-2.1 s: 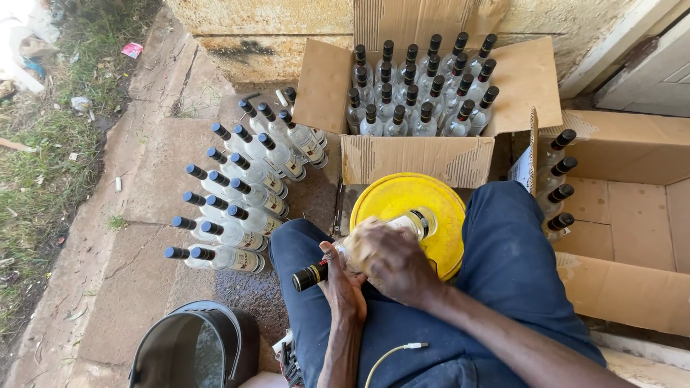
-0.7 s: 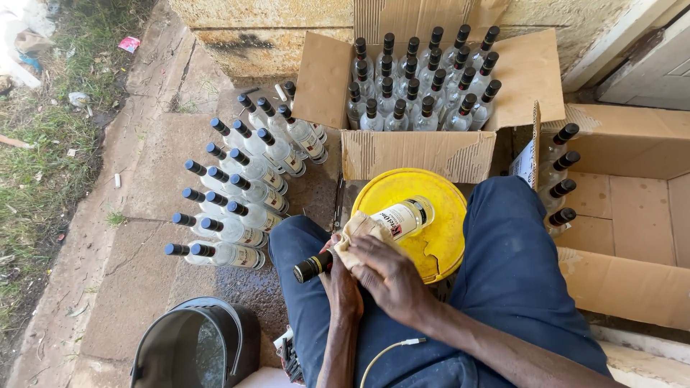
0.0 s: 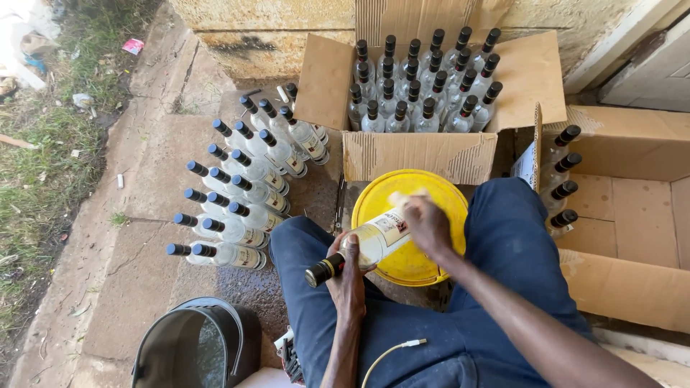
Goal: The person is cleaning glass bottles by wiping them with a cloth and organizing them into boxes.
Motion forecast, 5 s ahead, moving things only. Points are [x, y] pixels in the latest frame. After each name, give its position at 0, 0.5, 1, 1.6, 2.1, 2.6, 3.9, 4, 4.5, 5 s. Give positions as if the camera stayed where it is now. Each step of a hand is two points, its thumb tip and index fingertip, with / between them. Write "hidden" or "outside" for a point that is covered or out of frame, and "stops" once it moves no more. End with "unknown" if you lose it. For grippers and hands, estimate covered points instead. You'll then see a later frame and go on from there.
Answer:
beige wiping cloth: [405, 202] [427, 215] [371, 234] [385, 236] hidden hidden [362, 234] [361, 239] [413, 223] [398, 229]
left hand: [353, 241]/[347, 232] [373, 252]/[340, 226] [350, 245]/[331, 237] [346, 243]/[340, 238] [344, 246]/[327, 231] [355, 242]/[332, 232] [341, 250]/[334, 248] [340, 248]/[338, 254] [338, 247]/[333, 251] [338, 251]/[333, 247]
right hand: [409, 208]/[407, 199] [437, 203]/[437, 203] [365, 263]/[364, 242] [392, 253]/[391, 234] unknown

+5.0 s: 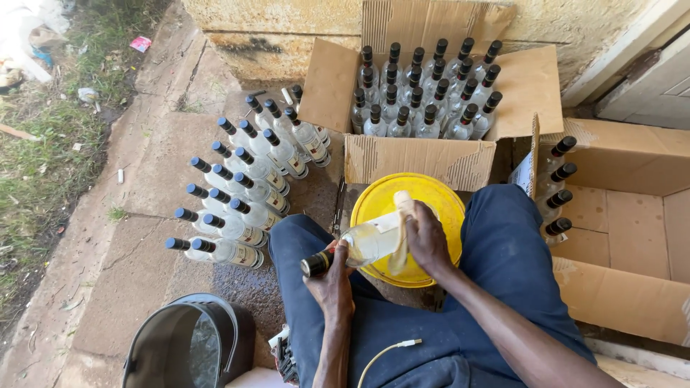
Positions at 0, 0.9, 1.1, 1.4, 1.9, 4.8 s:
clear glass bottle with black cap: [369, 240] [383, 244] [385, 240] [411, 244] [432, 227] [632, 147]
beige wiping cloth: [401, 226] [433, 224] [423, 225] [427, 207] stops
left hand: [341, 244]/[336, 240] [360, 255]/[342, 242] [389, 251]/[371, 232] [428, 246]/[407, 216] [429, 260]/[396, 225] [417, 268]/[408, 260]
right hand: [409, 218]/[415, 202] [431, 209]/[424, 218] [432, 208]/[447, 196] [414, 261]/[421, 213] [445, 211]/[460, 210] [662, 171]/[679, 158]

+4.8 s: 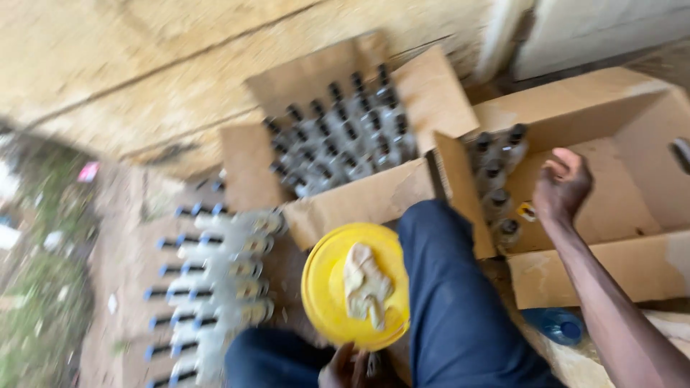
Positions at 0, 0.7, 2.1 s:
beige wiping cloth: [365, 283] [354, 290] [351, 286]
clear glass bottle with black cap: [210, 373] [210, 373] outside
left hand: [365, 352]/[355, 344] outside/[284, 382] outside
right hand: [546, 167]/[554, 150] [366, 331]/[352, 301] [358, 307]/[359, 297]

